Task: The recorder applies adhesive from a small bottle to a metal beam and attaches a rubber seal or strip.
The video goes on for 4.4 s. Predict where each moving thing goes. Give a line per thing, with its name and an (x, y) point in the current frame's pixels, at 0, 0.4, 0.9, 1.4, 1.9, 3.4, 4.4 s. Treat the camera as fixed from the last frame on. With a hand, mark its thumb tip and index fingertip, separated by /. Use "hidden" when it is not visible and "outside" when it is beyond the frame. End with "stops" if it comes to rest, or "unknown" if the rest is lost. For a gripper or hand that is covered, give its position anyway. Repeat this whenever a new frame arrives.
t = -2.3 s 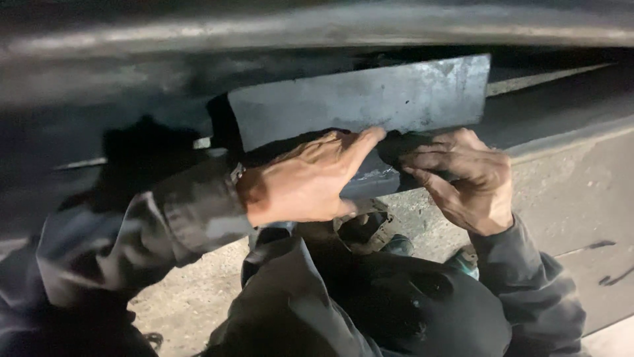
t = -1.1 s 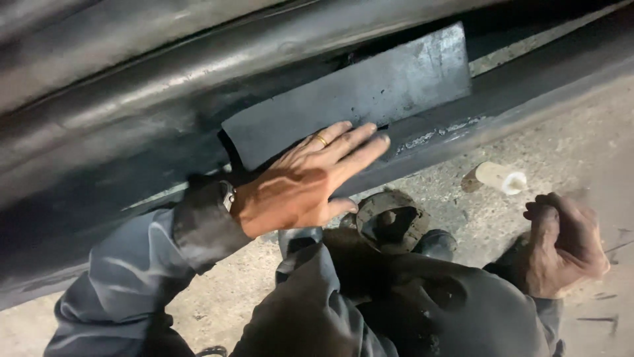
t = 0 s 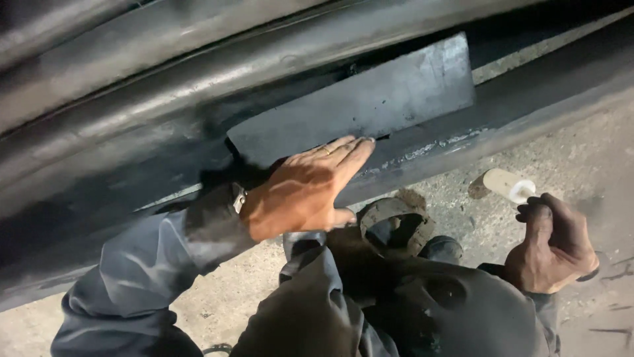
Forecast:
small translucent glue bottle with nozzle: (508, 185) (508, 185) (508, 185) (508, 185) (508, 185) (497, 186) (480, 177)
left hand: (348, 220)/(367, 143) (335, 218)/(360, 180) (342, 197)/(393, 185) (355, 222)/(373, 156) (364, 212)/(381, 172) (352, 213)/(369, 157) (352, 214)/(356, 143)
right hand: (544, 209)/(539, 200) (533, 209)/(535, 197) (529, 207)/(533, 199) (528, 204)/(534, 195) (519, 210)/(521, 203) (479, 188)/(515, 158) (482, 191)/(479, 157)

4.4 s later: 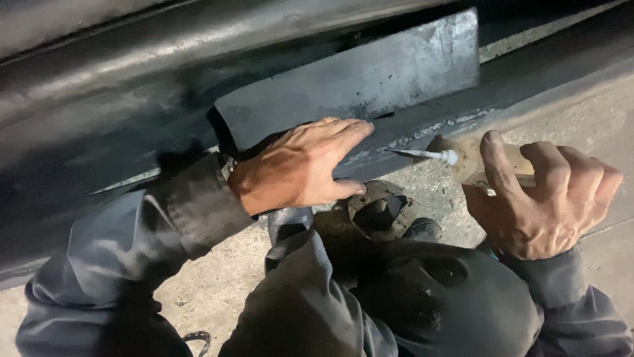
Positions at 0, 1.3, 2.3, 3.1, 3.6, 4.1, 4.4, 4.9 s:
right hand: (485, 176)/(490, 140) (491, 172)/(490, 143) (493, 180)/(483, 146) (484, 184)/(486, 147) (483, 183)/(488, 145) (496, 180)/(490, 142) stops

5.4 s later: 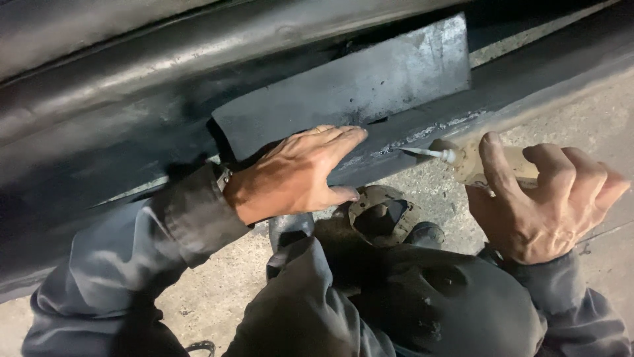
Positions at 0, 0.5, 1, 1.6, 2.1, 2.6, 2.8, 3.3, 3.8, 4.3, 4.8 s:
small translucent glue bottle with nozzle: (482, 163) (483, 162) (511, 183) (486, 181) stops
left hand: (350, 204)/(358, 131) (349, 203)/(355, 131) (350, 206)/(357, 132) (350, 205)/(365, 127) (344, 208)/(357, 122) (348, 210)/(355, 119) (347, 212)/(352, 119) (347, 210)/(357, 120) (350, 187)/(391, 156) (353, 198)/(377, 132) (355, 204)/(384, 145)
right hand: (501, 182)/(490, 143) (479, 174)/(485, 139) (482, 178)/(517, 170) (399, 248)/(388, 233) (395, 224)/(395, 220) (403, 188)/(411, 189) (382, 172)/(387, 168) (381, 172)/(380, 163) (503, 155)/(507, 157) (523, 175)/(528, 177) (410, 234)/(404, 222)

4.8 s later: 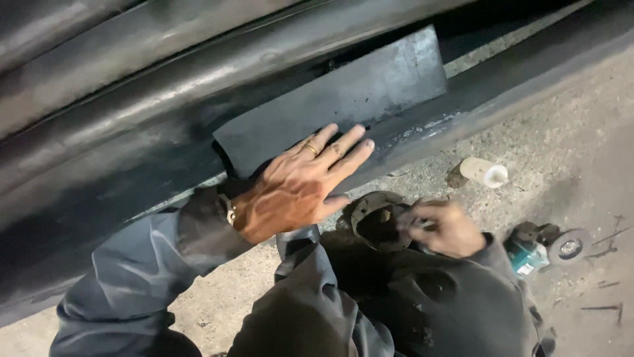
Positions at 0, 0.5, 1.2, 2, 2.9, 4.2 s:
small translucent glue bottle with nozzle: (483, 173) (483, 173) (483, 173) (483, 173) (469, 173) (440, 127)
left hand: (348, 205)/(368, 146) (366, 191)/(388, 123) (367, 204)/(404, 158) (346, 210)/(356, 168) (329, 210)/(340, 170) (336, 211)/(338, 148)
right hand: (411, 230)/(404, 219) (393, 234)/(392, 205) (401, 252)/(402, 229) (446, 232)/(459, 228) (459, 169)/(482, 161) (461, 132)/(437, 111)

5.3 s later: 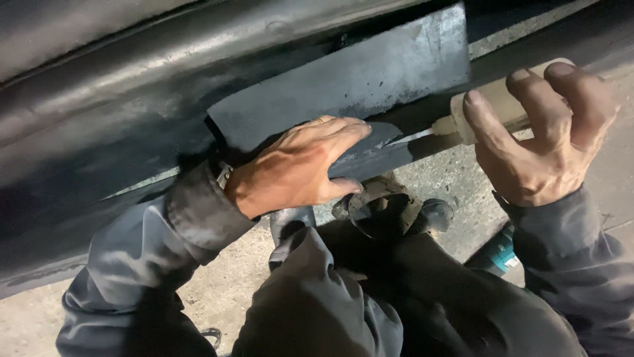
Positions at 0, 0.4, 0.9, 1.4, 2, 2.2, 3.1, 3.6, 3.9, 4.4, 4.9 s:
small translucent glue bottle with nozzle: (505, 103) (506, 107) (508, 108) (511, 107) (516, 107) (516, 106) (524, 98) (544, 117) (538, 113) (412, 103) (427, 107)
left hand: (355, 192)/(359, 126) (355, 194)/(361, 127) (354, 194)/(361, 126) (355, 193)/(363, 126) (355, 193)/(363, 127) (355, 193)/(364, 127) (355, 193)/(362, 128) (354, 193)/(362, 129) (352, 192)/(361, 130) (360, 198)/(355, 138) (360, 197)/(357, 133)
right hand: (490, 119)/(470, 98) (494, 124)/(467, 104) (490, 124)/(468, 106) (491, 127)/(472, 107) (496, 122)/(478, 106) (494, 121)/(478, 103) (514, 113)/(486, 92) (516, 121)/(556, 95) (509, 121)/(563, 75) (408, 151)/(392, 86) (420, 152)/(413, 81)

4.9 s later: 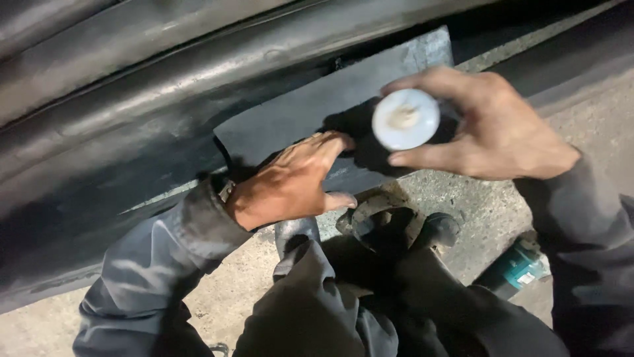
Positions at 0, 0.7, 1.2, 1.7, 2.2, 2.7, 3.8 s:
small translucent glue bottle with nozzle: (406, 121) (555, 166) (495, 177) (495, 177) (495, 177) hidden hidden
left hand: (350, 207)/(346, 146) (343, 206)/(364, 144) (349, 209)/(352, 141) (340, 213)/(347, 140) (337, 215)/(339, 134) (338, 211)/(336, 131) (339, 194)/(369, 151)
right hand: (403, 164)/(393, 97) (528, 169)/(564, 153) (459, 215)/(455, 209) (387, 235)/(385, 225) (393, 230)/(394, 228) (370, 157)/(368, 151) (442, 189)/(459, 149)

